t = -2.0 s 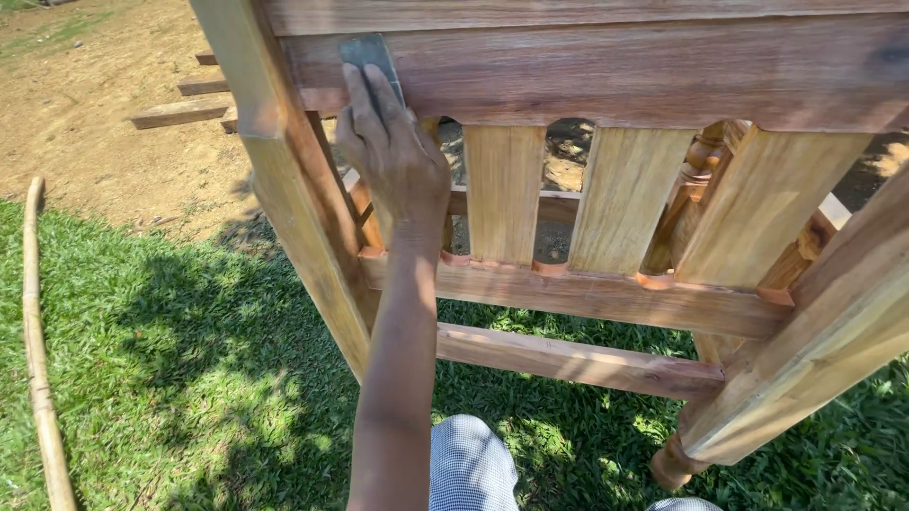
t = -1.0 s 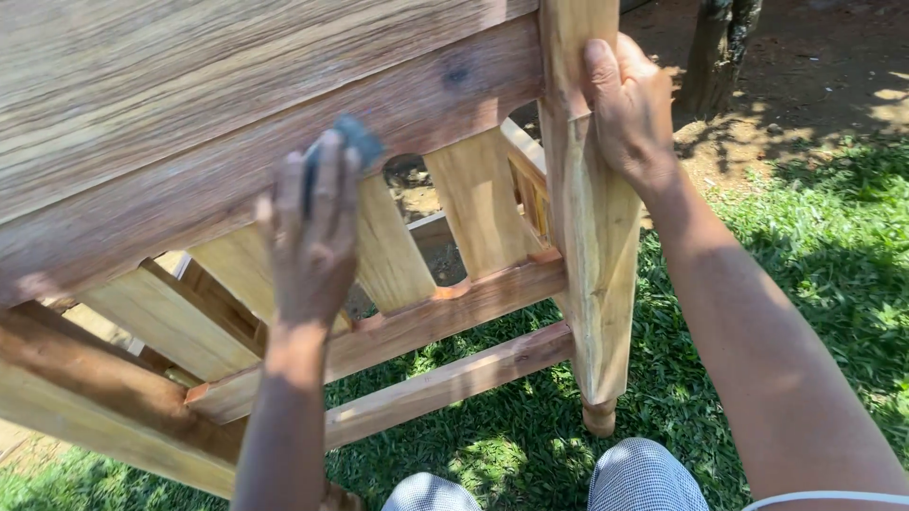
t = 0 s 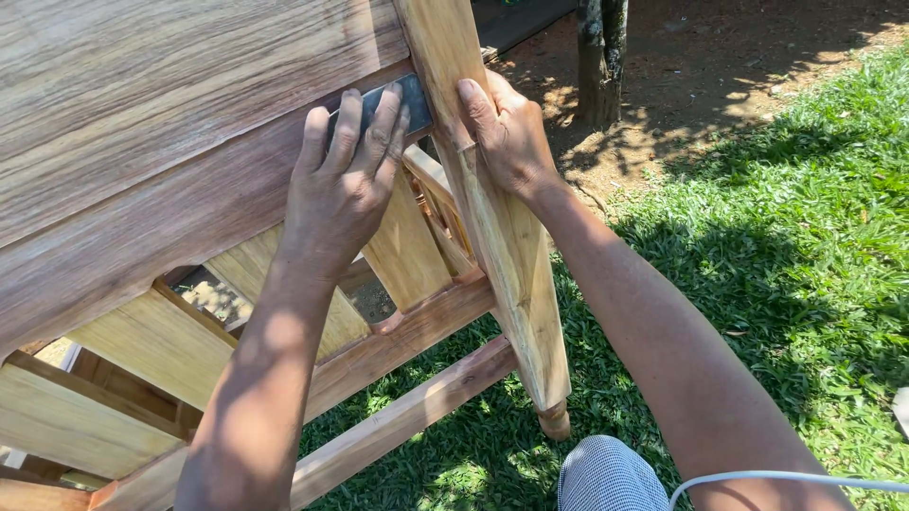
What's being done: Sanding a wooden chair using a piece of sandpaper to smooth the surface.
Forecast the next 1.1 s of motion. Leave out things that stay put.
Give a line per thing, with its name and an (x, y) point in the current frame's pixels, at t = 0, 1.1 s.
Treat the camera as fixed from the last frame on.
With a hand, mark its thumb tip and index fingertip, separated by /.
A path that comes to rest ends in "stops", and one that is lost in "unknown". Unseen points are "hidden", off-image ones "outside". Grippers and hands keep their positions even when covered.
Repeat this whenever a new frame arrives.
gray sandpaper piece: (381, 112) outside
left hand: (372, 154)/(390, 116) (175, 289)/(40, 294)
right hand: (465, 86)/(461, 65) (464, 81)/(468, 107)

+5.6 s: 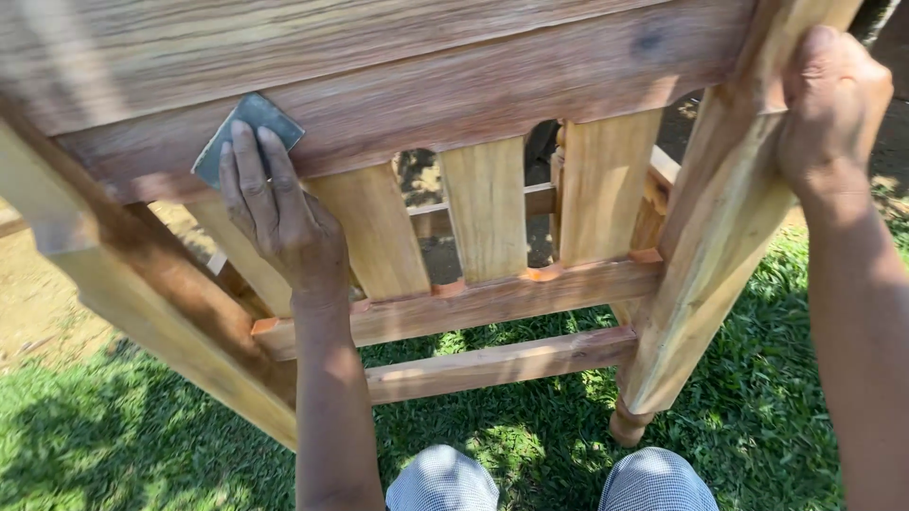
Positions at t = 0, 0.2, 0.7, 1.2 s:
gray sandpaper piece: (247, 142) (392, 111) (556, 84) (674, 72)
left hand: (292, 170)/(277, 131) (423, 152)/(426, 109) (606, 166)/(602, 86) (688, 167)/(715, 80)
right hand: (823, 49)/(797, 100) (823, 38)/(790, 89) (820, 38)/(789, 46) (817, 38)/(796, 26)

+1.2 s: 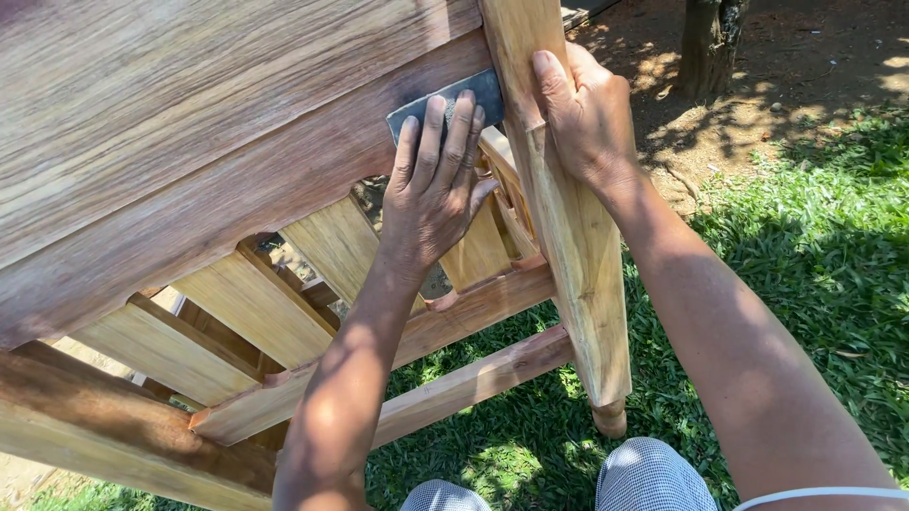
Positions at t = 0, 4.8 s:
gray sandpaper piece: (446, 111) (347, 177)
left hand: (501, 183)/(475, 111) (449, 220)/(371, 174)
right hand: (540, 56)/(538, 44) (565, 56)/(575, 106)

